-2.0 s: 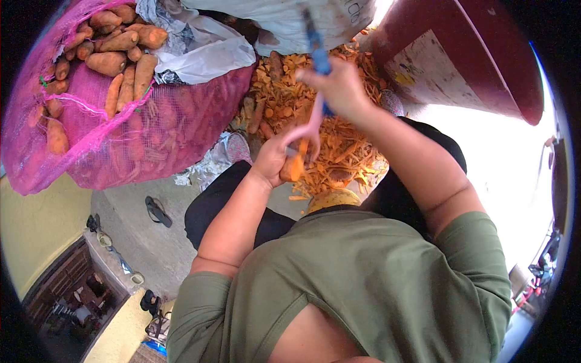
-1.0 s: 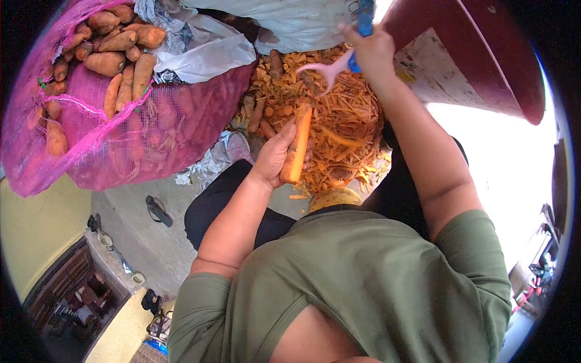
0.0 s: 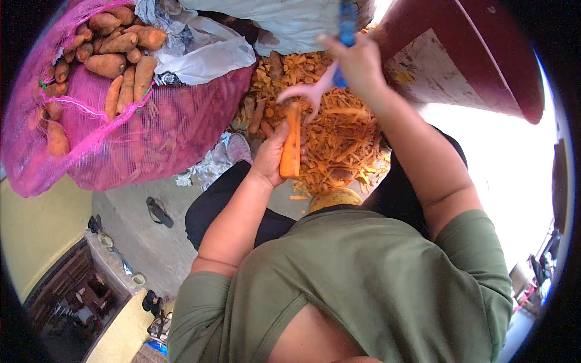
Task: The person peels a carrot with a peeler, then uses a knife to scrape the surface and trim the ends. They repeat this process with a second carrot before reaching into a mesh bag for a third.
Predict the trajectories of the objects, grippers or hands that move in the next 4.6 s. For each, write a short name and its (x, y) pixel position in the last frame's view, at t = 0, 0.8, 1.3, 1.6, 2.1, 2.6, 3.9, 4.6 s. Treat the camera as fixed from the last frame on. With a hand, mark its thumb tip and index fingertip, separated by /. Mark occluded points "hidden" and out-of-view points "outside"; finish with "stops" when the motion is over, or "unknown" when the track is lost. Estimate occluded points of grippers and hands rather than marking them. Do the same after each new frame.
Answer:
pink peeler and blue utility knife: (342, 64) (355, 52) (340, 66) (350, 59) (350, 58) (362, 54) (325, 117) (330, 122)
left hand: (283, 123)/(301, 128) (288, 126)/(306, 130) (285, 128)/(303, 125) (289, 127)/(305, 128) (285, 127)/(300, 131) (312, 151)/(308, 134) (296, 129)/(291, 125) (313, 133)/(317, 130)
right hand: (320, 41)/(334, 46) (333, 30)/(343, 38) (312, 46)/(327, 57) (327, 36)/(341, 43) (330, 32)/(340, 42) (339, 31)/(347, 35) (340, 122)/(339, 121) (344, 124)/(344, 123)

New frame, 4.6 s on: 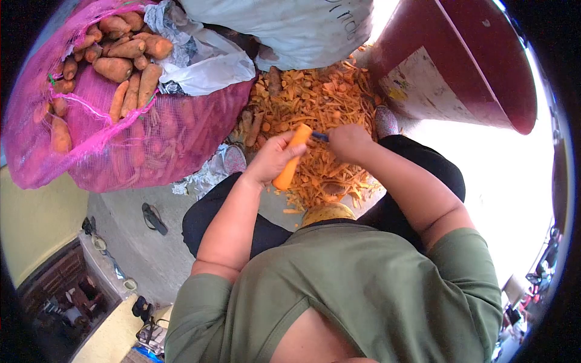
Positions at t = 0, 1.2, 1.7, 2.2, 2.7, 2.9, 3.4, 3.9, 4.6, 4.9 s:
slender carrot: (292, 156) (294, 161) (296, 159) (296, 152) (299, 158) (298, 153) (271, 147) (280, 135) (275, 127) (279, 126)
pink peeler and blue utility knife: (323, 137) (345, 78) (332, 94) (322, 110) (368, 68) (332, 85) (315, 110) (328, 87) (308, 124) (306, 123)
left hand: (306, 147)/(310, 144) (300, 154)/(302, 150) (302, 160)/(299, 144) (290, 137)/(304, 136) (297, 148)/(307, 139) (302, 166)/(302, 138) (270, 133)/(275, 125) (294, 143)/(285, 134) (289, 131)/(282, 129) (289, 132)/(283, 127)
right hand: (336, 140)/(337, 138) (332, 53)/(339, 62) (321, 68)/(329, 77) (305, 83)/(314, 95) (358, 43)/(364, 53) (316, 83)/(328, 77) (300, 111)/(315, 112) (303, 67)/(316, 81) (313, 131)/(323, 126) (320, 126)/(322, 126)

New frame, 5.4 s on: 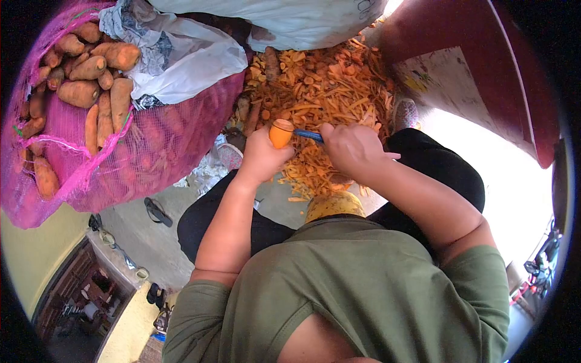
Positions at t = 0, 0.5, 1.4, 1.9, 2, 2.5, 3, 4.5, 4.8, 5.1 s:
slender carrot: (281, 135) (282, 147) (282, 158) hidden hidden hidden hidden hidden hidden hidden
thick tapered carrot: (79, 93) (79, 93) (79, 93) (79, 93) (79, 93) (81, 93) (130, 107) (318, 158) (327, 162) (326, 167)
pink peeler and blue utility knife: (316, 136) (360, 79) (354, 81) (349, 113) (348, 120) (330, 126) (381, 55) (354, 105) (400, 57) (360, 93)
left hand: (291, 147)/(285, 142) (273, 116)/(285, 118) (305, 126)/(302, 114) unknown
right hand: (334, 143)/(337, 141) (340, 72)/(355, 73) (349, 85)/(357, 81) (364, 126)/(361, 124) (367, 134)/(364, 131) (352, 138)/(349, 132) (370, 63)/(373, 61) (333, 82)/(349, 88) (386, 27)/(393, 29) (346, 68)/(357, 77)

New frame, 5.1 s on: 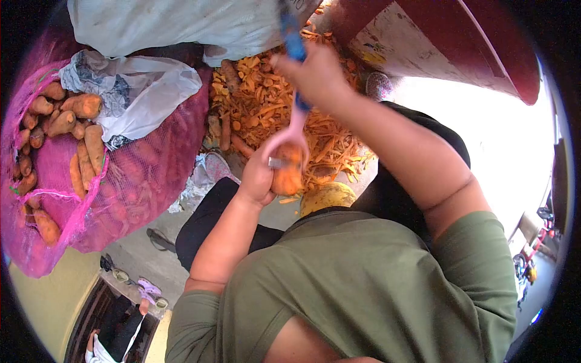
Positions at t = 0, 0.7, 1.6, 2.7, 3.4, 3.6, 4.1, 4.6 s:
pink peeler and blue utility knife: (299, 82) (320, 57) (328, 48) (323, 57) (297, 103) (330, 49) (312, 68) (293, 108)
left hand: (273, 137)/(289, 132) (274, 137)/(292, 133) (281, 139)/(299, 137) (271, 137)/(293, 139) (273, 138)/(296, 138) (273, 144)/(296, 147) stops
right hand: (276, 62)/(292, 66) (295, 31)/(311, 36) (306, 24)/(316, 31) (299, 29)/(313, 36) (273, 79)/(290, 81) (304, 25)/(318, 32) (287, 44)/(302, 48) (263, 90)/(280, 86)

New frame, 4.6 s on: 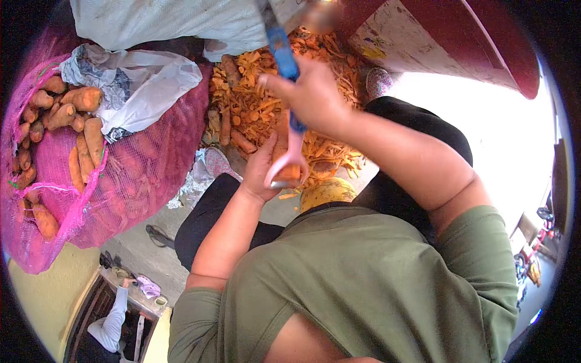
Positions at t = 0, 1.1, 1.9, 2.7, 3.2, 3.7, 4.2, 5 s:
thick tapered carrot: (285, 152) (291, 161) (292, 164) (282, 153) (285, 155) (278, 152) (280, 156) (290, 160)
pink peeler and blue utility knife: (293, 98) (328, 36) (318, 50) (287, 108) (289, 104) (288, 106) (302, 71) (321, 42)
left hand: (272, 132)/(297, 136) (278, 141)/(295, 139) (284, 144)/(300, 142) (268, 134)/(289, 130) (273, 139)/(293, 135) (261, 133)/(283, 129) (262, 135)/(287, 136) (302, 162)/(295, 139)
right hand: (263, 79)/(280, 76) (308, 10)/(318, 19) (295, 26)/(309, 34) (262, 82)/(279, 85) (261, 87)/(281, 89) (259, 91)/(277, 93) (274, 50)/(288, 54) (298, 18)/(311, 24)

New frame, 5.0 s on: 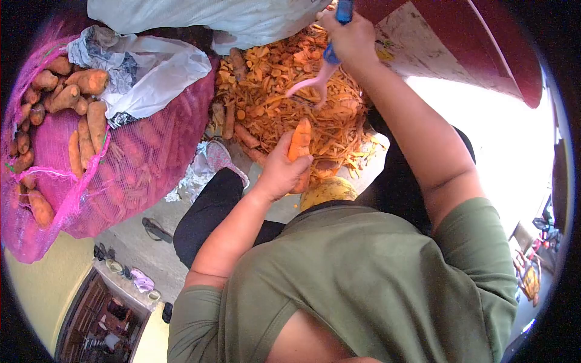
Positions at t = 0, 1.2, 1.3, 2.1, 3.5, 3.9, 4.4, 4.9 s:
thick tapered carrot: (300, 154) (298, 153) (296, 155) (287, 146) (265, 133) (269, 131) (274, 128) (269, 130)
pink peeler and blue utility knife: (337, 40) (326, 51) (333, 39) (314, 66) (294, 123) (303, 126) (307, 122) (305, 117)
left hand: (311, 157)/(305, 133) (306, 156)/(302, 132) (304, 156)/(303, 134) (272, 128)/(290, 128) (251, 121)/(268, 119) (253, 121)/(271, 117) (272, 133)/(280, 117) (262, 133)/(277, 120)
right hand: (317, 14)/(328, 21) (306, 23)/(320, 26) (312, 16)/(323, 22) (287, 40)/(300, 53) (308, 125)/(311, 119) (322, 128)/(321, 124) (324, 124)/(323, 120) (321, 121)/(324, 117)

